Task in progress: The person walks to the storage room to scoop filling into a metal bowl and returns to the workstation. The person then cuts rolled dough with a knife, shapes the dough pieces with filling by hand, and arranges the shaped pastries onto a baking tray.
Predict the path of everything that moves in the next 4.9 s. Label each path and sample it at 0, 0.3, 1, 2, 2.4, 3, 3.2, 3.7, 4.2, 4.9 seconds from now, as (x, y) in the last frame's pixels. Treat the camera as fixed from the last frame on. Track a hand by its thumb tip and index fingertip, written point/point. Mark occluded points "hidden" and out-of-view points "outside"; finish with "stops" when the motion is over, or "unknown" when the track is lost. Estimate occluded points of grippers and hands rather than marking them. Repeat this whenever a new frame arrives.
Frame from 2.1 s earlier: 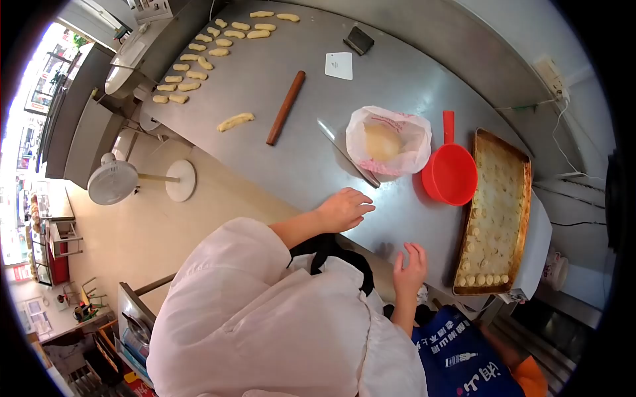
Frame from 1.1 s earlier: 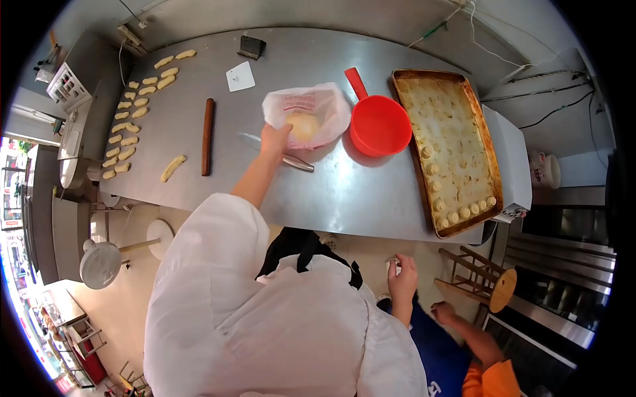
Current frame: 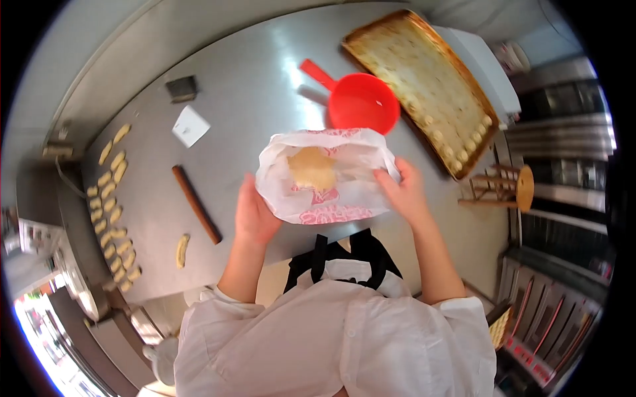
white plastic bag with red print: (326, 176) (447, 227) (526, 278) (547, 289) (544, 310) (522, 344) (521, 357) (506, 372) (497, 383) (522, 358)
left hand: (258, 176)/(275, 163) (411, 202)/(416, 196) (528, 261)/(529, 256) (554, 283)/(552, 282) (549, 304)/(547, 304) (527, 342)/(523, 342) (525, 353)/(523, 353) (508, 370)/(506, 369) (504, 376)/(503, 376) (523, 355)/(523, 354)
right hand: (377, 172)/(378, 168) (467, 237)/(465, 230) (519, 291)/(518, 289) (536, 299)/(535, 299) (533, 319)/(532, 319) (510, 351)/(508, 351) (511, 363)/(510, 364) (495, 381)/(493, 382) (479, 395)/(477, 395) (517, 369)/(517, 368)

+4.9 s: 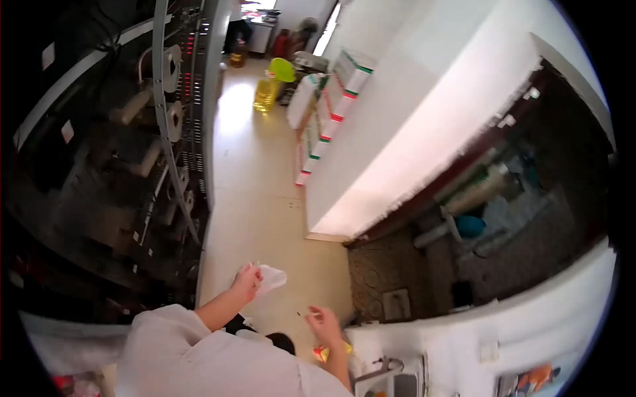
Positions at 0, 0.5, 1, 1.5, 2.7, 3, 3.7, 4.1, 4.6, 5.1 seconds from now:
white plastic bag with red print: (269, 279) (276, 177) (246, 111) (254, 70) (221, 19) (214, 19) (175, 31) (151, 27) (141, 26) (117, 35)
left hand: (258, 269)/(257, 268) (253, 170)/(249, 173) (239, 109)/(234, 111) (240, 66)/(238, 68) (216, 19)/(212, 20) (213, 17)/(209, 19) (171, 29)/(169, 31) (150, 27)/(147, 29) (134, 25)/(132, 27) (113, 36)/(111, 38)
right hand: (307, 315)/(311, 307) (340, 188)/(342, 187) (283, 93)/(283, 91) (307, 79)/(308, 79) (278, 36)/(279, 36) (243, 22)/(242, 21) (194, 23)/(193, 23) (177, 22)/(177, 22) (164, 9)/(163, 7) (133, 12)/(133, 11)

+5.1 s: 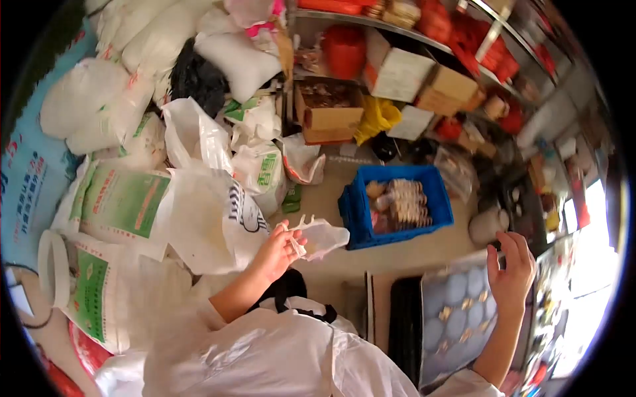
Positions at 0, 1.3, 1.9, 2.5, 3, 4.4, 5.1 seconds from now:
white plastic bag with red print: (321, 238) (240, 111) (237, 118) (234, 112) (243, 111) (253, 115) (239, 114)
small metal bowl: hidden (283, 37) (289, 35) (295, 35) (296, 37) hidden (278, 27)
left hand: (289, 230)/(289, 219) (232, 121)/(227, 128) (232, 122)/(228, 129) (229, 121)/(225, 126) (235, 114)/(232, 120) (244, 119)/(242, 128) (236, 120)/(232, 125)
right hand: (495, 248)/(502, 235) (276, 47)/(278, 44) (281, 33)/(284, 25) (286, 32)/(291, 28) (289, 37)/(292, 35) (287, 40)/(289, 40) (275, 31)/(276, 30)

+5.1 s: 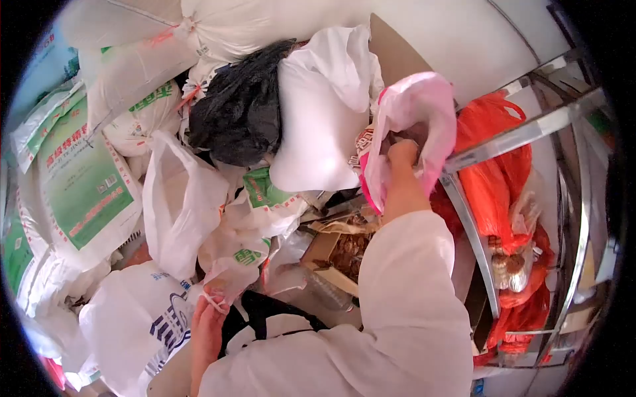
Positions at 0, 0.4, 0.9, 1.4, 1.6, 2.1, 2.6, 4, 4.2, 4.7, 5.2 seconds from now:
white plastic bag with red print: (228, 281) (227, 294) (225, 312) (218, 340) (200, 349) (212, 325) (247, 325) outside outside outside hidden
small metal bowl: (405, 142) (391, 163) (289, 297) (221, 315) (211, 317) (238, 309) (411, 148) hidden hidden hidden hidden
left hand: (211, 303)/(209, 286) (193, 310)/(198, 290) (197, 291)/(214, 278) (186, 325)/(221, 309) (155, 334)/(198, 314) (172, 318)/(193, 309) (202, 328)/(216, 311) outside outside outside unknown
right hand: (397, 145)/(400, 142) (379, 187)/(381, 180) (313, 330)/(309, 323) (241, 332)/(238, 326) (229, 334)/(227, 330) (266, 326)/(264, 316) (408, 145)/(422, 139) outside outside outside unknown

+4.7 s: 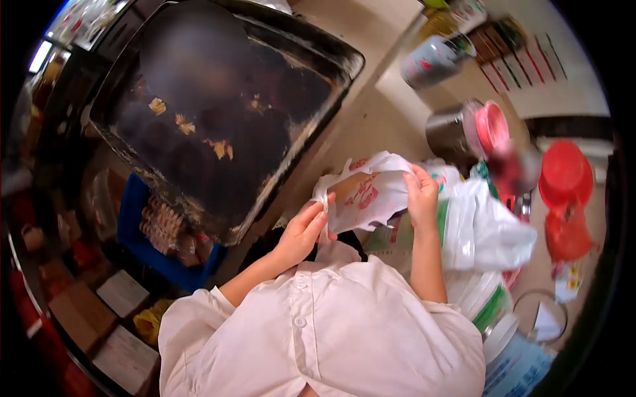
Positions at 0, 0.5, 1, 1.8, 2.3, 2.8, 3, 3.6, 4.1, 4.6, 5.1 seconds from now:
white plastic bag with red print: (364, 193) (442, 107) (470, 89) (519, 82) (538, 83) (537, 81) (536, 80) (549, 97) (559, 101) (567, 133) (571, 152)
left hand: (324, 214)/(333, 200) (437, 93)/(433, 89) (471, 63)/(465, 67) (528, 71)/(523, 73) (548, 70)/(543, 73) (538, 78)/(536, 82) (537, 71)/(535, 74) (553, 90)/(551, 93) (560, 94)/(557, 95) (570, 128)/(568, 130) (574, 146)/(572, 147)
right hand: (406, 172)/(403, 162) (460, 109)/(456, 108) (477, 101)/(474, 100) (517, 96)/(515, 99) (535, 98)/(533, 100) (536, 93)/(535, 96) (538, 88)/(536, 90) (549, 107)/(549, 109) (561, 106)/(560, 106) (567, 142)/(567, 144) (571, 157)/(570, 159)

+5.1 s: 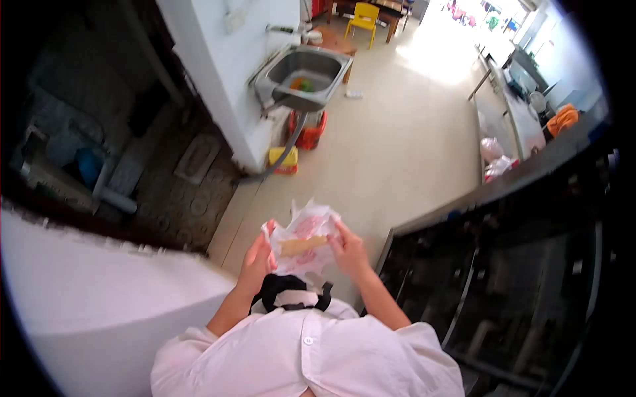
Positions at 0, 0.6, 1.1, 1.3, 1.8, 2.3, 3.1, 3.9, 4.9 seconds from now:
white plastic bag with red print: (301, 241) (423, 127) (474, 110) (493, 133) (527, 165) (556, 194) (574, 244) (579, 210) (581, 170)
left hand: (264, 242)/(270, 226) (418, 107)/(417, 107) (467, 87)/(466, 89) (494, 114)/(494, 117) (532, 153)/(532, 160) (556, 183)/(556, 183) (578, 233)/(578, 235) (581, 203)/(577, 200) (581, 163)/(580, 160)
right hand: (332, 235)/(335, 221) (430, 145)/(441, 146) (483, 123)/(489, 130) (496, 148)/(501, 158) (525, 176)/(527, 188) (555, 205)/(559, 212) (572, 254)/(573, 260) (579, 216)/(580, 216) (581, 176)/(582, 176)

